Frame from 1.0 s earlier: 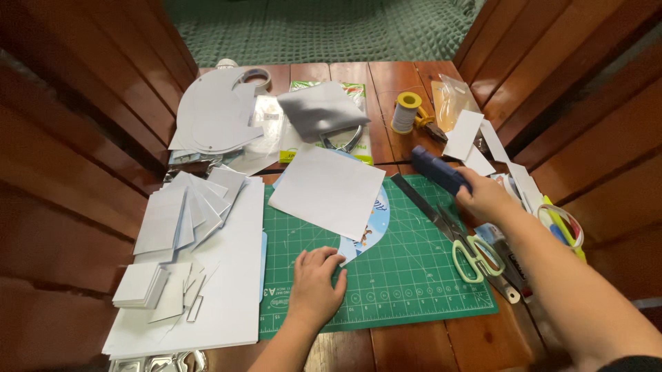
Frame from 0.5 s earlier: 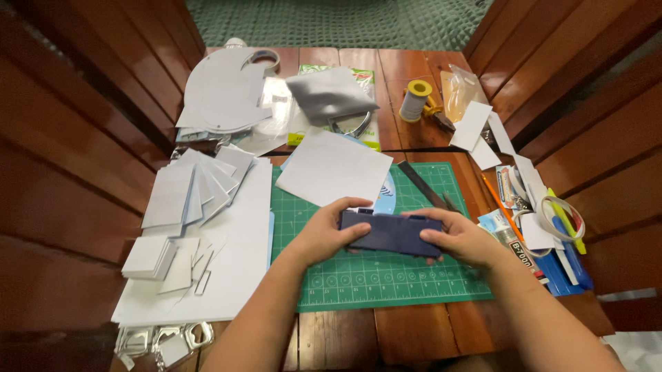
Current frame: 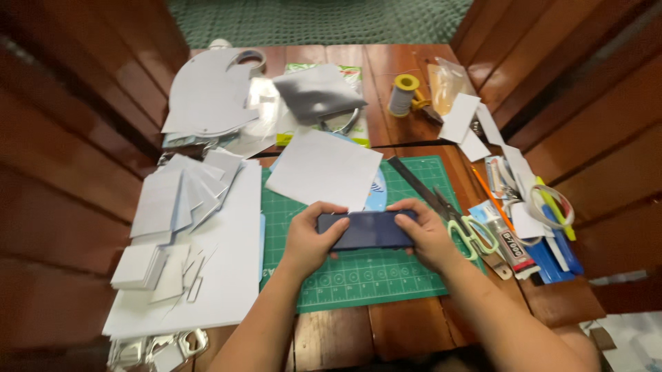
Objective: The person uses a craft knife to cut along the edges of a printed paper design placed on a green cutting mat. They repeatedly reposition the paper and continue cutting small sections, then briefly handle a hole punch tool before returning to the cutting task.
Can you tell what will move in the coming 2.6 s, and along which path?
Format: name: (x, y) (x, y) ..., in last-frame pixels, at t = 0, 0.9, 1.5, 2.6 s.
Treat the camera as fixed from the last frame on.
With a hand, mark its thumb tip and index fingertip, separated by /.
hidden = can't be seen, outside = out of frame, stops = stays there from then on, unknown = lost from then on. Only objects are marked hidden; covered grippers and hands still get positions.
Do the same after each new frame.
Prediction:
navy blue plastic case: (366, 229) (475, 132) (465, 136) (465, 136)
white sheet with blue printed cutout: (327, 174) (327, 174) (318, 175) (337, 206)
left hand: (351, 222)/(348, 209) (337, 239)/(340, 237) (337, 239)/(338, 238) (304, 212)/(310, 213)
right hand: (398, 215)/(392, 204) (489, 145)/(502, 138) (362, 166)/(376, 168) (372, 165)/(373, 160)

